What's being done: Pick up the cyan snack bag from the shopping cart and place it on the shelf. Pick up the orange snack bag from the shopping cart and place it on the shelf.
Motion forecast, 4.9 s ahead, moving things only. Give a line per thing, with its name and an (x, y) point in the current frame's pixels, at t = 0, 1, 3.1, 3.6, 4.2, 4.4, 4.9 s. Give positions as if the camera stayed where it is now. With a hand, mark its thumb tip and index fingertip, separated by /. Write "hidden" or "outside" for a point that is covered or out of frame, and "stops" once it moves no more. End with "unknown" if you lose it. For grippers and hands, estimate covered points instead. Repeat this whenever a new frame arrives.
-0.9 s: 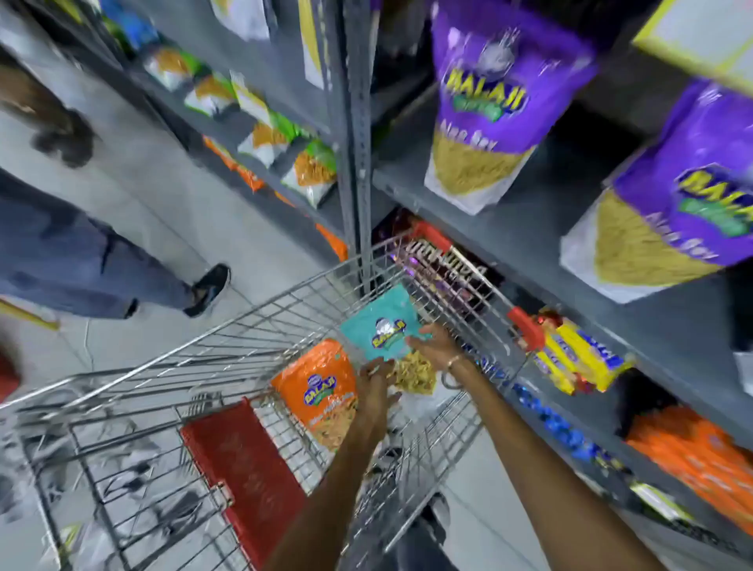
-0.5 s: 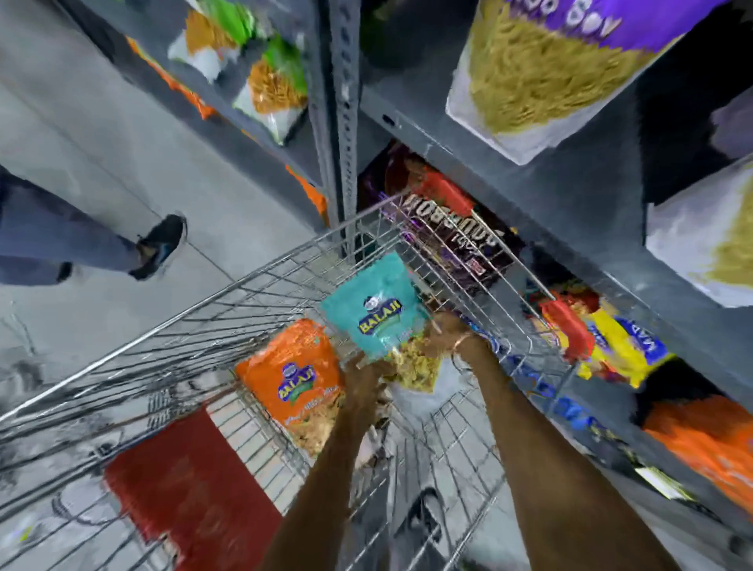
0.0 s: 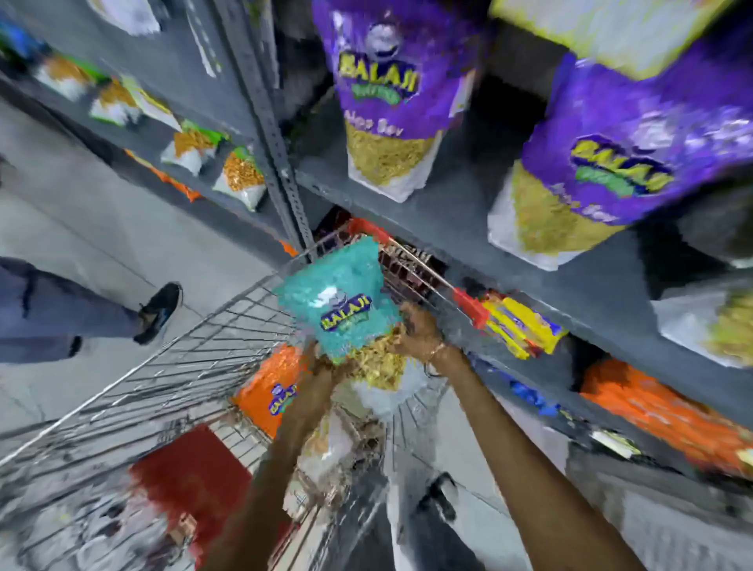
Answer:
orange Balaji snack bag: (288, 406) hidden (304, 390) (475, 183) hidden hidden hidden

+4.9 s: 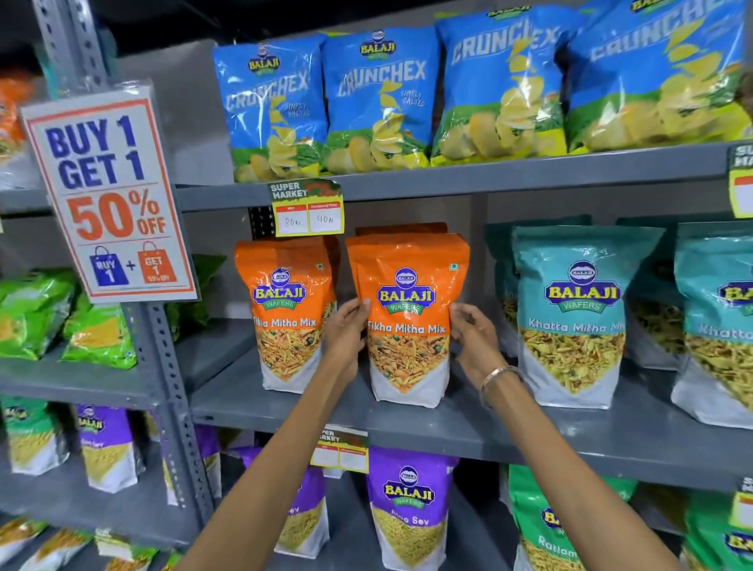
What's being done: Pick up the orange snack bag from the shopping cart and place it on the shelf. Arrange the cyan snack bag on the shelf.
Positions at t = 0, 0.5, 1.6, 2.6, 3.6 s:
cyan Balaji snack bag: (576, 316) (576, 316) (576, 316) (576, 316) (563, 322)
left hand: (369, 303)/(370, 301) (331, 326)/(324, 322) (279, 375)/(268, 348) (568, 386)/(516, 347) (602, 403)/(541, 365)
right hand: (452, 308)/(448, 312) (420, 359)/(441, 343) (399, 378)/(416, 348) (691, 382)/(713, 370) outside

